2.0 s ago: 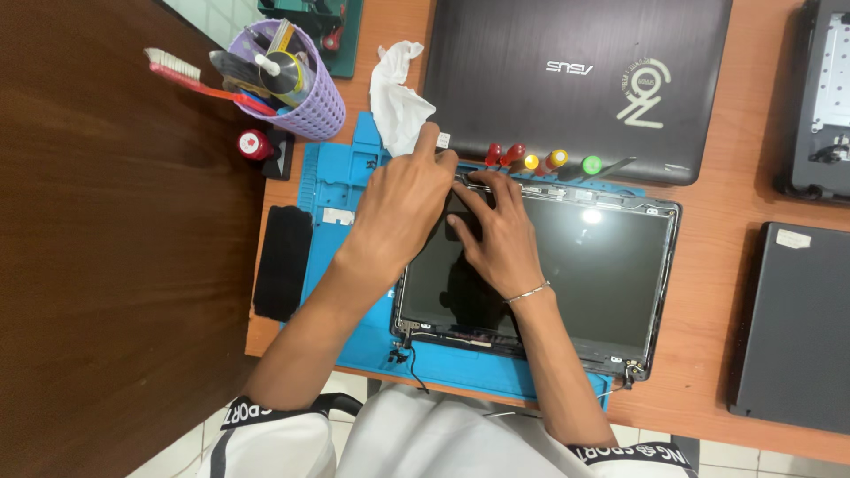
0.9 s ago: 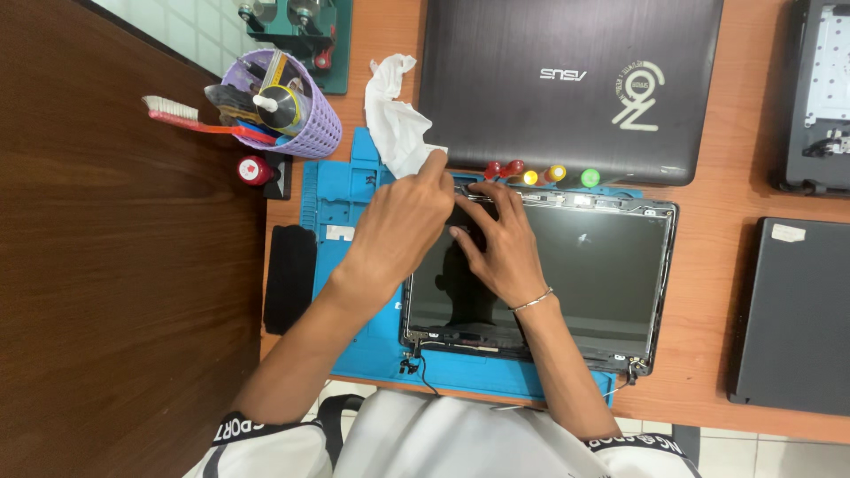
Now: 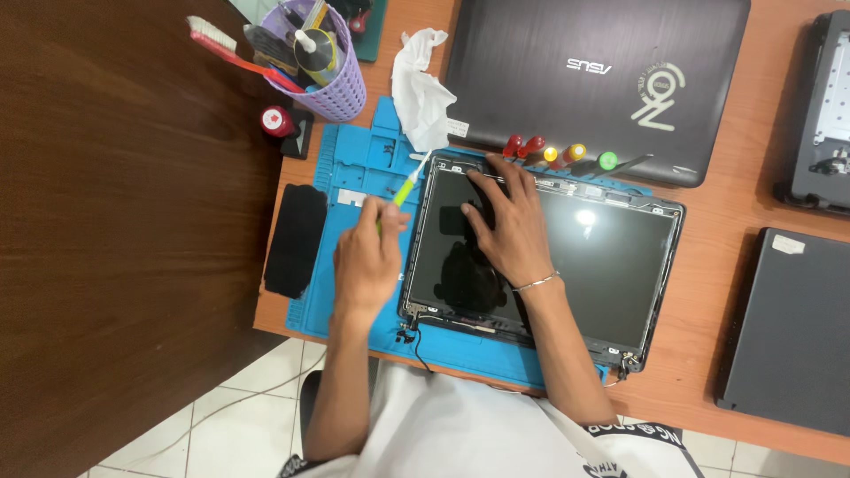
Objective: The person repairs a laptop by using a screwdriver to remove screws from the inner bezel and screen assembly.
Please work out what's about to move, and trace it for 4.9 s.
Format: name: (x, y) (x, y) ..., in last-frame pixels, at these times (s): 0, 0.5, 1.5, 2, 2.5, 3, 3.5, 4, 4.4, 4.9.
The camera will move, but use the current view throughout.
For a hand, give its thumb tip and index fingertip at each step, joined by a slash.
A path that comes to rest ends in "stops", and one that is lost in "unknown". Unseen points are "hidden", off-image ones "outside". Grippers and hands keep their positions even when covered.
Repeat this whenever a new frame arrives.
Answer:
lime-green screwdriver with black cap: (402, 194) (404, 221) (322, 248) (386, 223) (610, 212) (683, 167) (689, 158) (681, 165) (675, 171) (675, 171)
left hand: (392, 202)/(395, 215) (390, 235)/(398, 248) (314, 257)/(313, 251) (379, 227)/(383, 219) (647, 224)/(639, 202) (737, 190)/(726, 169) (741, 177)/(731, 160) (733, 180)/(720, 161) (624, 178)/(641, 160) (451, 243)/(447, 229)
right hand: (467, 210)/(473, 172) (465, 216)/(469, 178) (422, 222)/(431, 221) (478, 222)/(483, 216) (636, 232)/(646, 224) (671, 220)/(697, 200) (666, 220)/(693, 194) (668, 222)/(691, 193) (664, 218)/(689, 194) (658, 221)/(678, 201)

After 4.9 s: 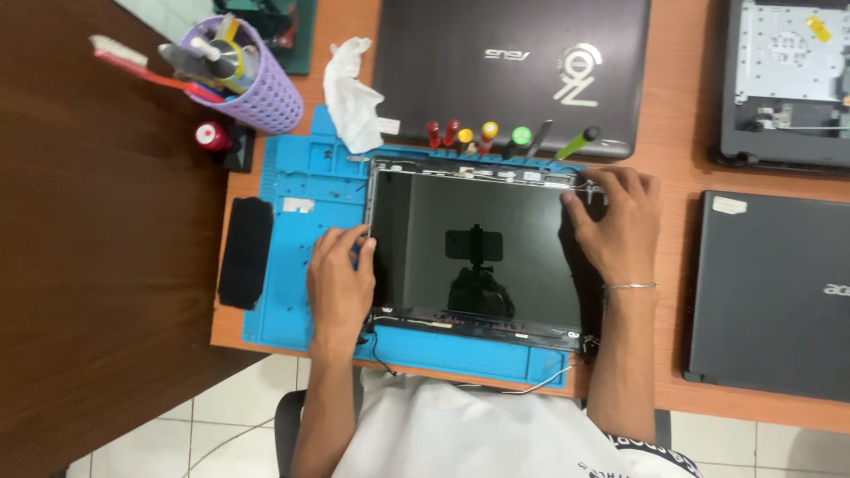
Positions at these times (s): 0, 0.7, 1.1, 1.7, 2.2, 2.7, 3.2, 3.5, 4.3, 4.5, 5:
lime-green screwdriver with black cap: (572, 146) (572, 146) (572, 146) (572, 146) (572, 146) (572, 146) (572, 146) (572, 146) (572, 146) (572, 146) (545, 147)
left hand: (370, 240)/(367, 227) (313, 270)/(315, 269) (336, 341)/(334, 334) (341, 359)/(344, 349) (344, 358)/(345, 349) (341, 360)/(341, 348) (341, 363)/(341, 349) (333, 326)/(326, 330) (493, 203)/(494, 184) (533, 179)/(549, 132) (563, 159)/(554, 140)
right hand: (569, 197)/(584, 176) (477, 229)/(477, 209) (364, 317)/(355, 298) (368, 329)/(360, 326) (367, 336)/(358, 331) (369, 339)/(357, 329) (369, 342)/(356, 330) (386, 308)/(377, 297) (568, 197)/(575, 170) (567, 179)/(579, 153) (574, 174)/(589, 146)

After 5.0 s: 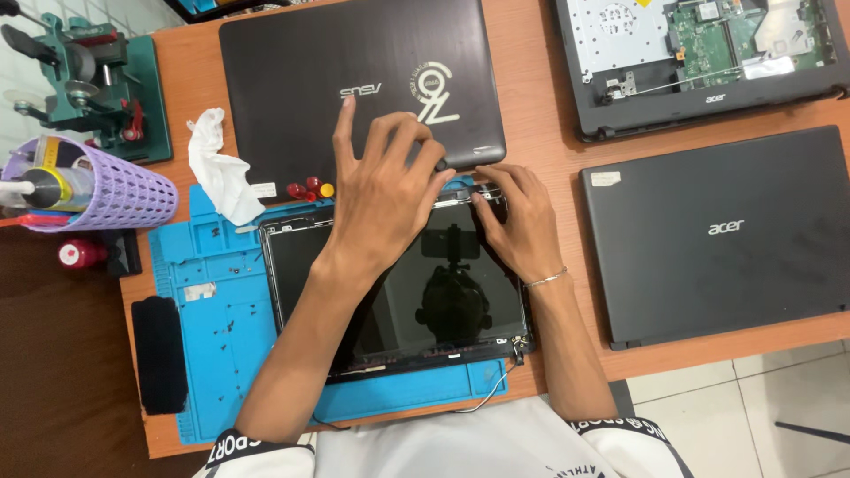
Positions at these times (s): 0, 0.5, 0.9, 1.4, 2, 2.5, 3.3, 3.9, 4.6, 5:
lime-green screwdriver with black cap: (441, 166) (440, 173) (439, 178) (439, 182) (384, 218) (277, 330) (228, 404) (178, 416) (193, 415) (220, 411)
left hand: (451, 175)/(437, 160) (453, 173)/(439, 161) (438, 162)/(441, 155) (437, 168)/(434, 161) (365, 223)/(363, 207) (241, 335)/(230, 327) (192, 417)/(187, 409) (140, 447)/(136, 438) (151, 448)/(146, 440) (169, 444)/(165, 433)
right hand: (468, 185)/(471, 157) (473, 186)/(477, 158) (473, 188)/(478, 162) (482, 191)/(478, 164) (459, 215)/(458, 207) (374, 326)/(370, 308) (333, 392)/(317, 391) (306, 394)/(303, 385) (294, 374)/(272, 352) (292, 379)/(281, 359)

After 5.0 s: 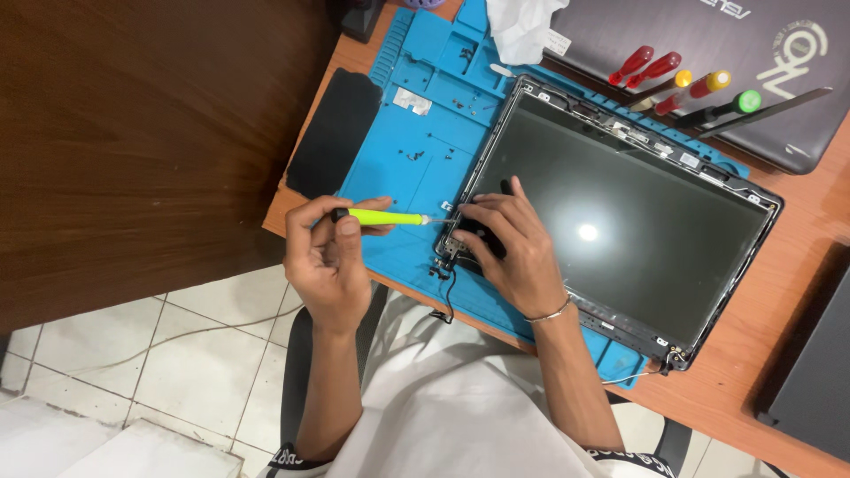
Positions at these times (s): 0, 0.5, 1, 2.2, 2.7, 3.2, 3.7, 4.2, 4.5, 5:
lime-green screwdriver with black cap: (386, 218) (401, 225) (420, 258) (447, 315) (461, 290) (442, 241) hidden hidden hidden hidden
left hand: (353, 216)/(344, 203) (368, 223)/(357, 208) (403, 251)/(386, 237) (431, 313)/(413, 303) (471, 297)/(454, 286) (452, 248)/(438, 226) (454, 245)/(419, 238) (444, 240)/(444, 237) (449, 254)/(455, 240) (442, 249)/(449, 236)
right hand: (456, 235)/(463, 210) (461, 235)/(468, 226) (464, 256)/(472, 247) (480, 283)/(486, 280) (466, 287)/(477, 249) (467, 271)/(461, 254) (459, 272)/(456, 260) (473, 266)/(462, 245) (475, 268)/(468, 252) (478, 253)/(472, 239)

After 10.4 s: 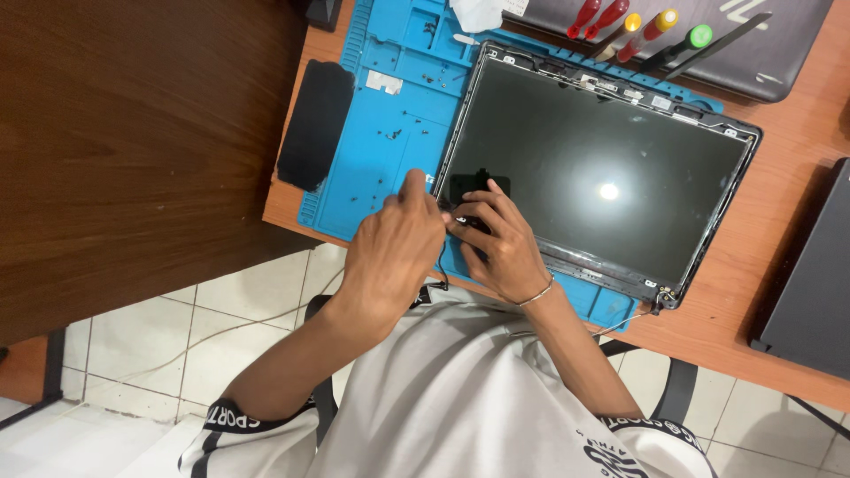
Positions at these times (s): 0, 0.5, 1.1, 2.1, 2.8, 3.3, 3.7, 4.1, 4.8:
left hand: (422, 221)/(415, 217) (423, 226)/(419, 220) (415, 226)/(412, 223) (420, 223)/(420, 216) (422, 225)/(415, 208) (418, 224)/(409, 210) (424, 227)/(409, 214) (421, 226)/(406, 216) (404, 225)/(401, 209)

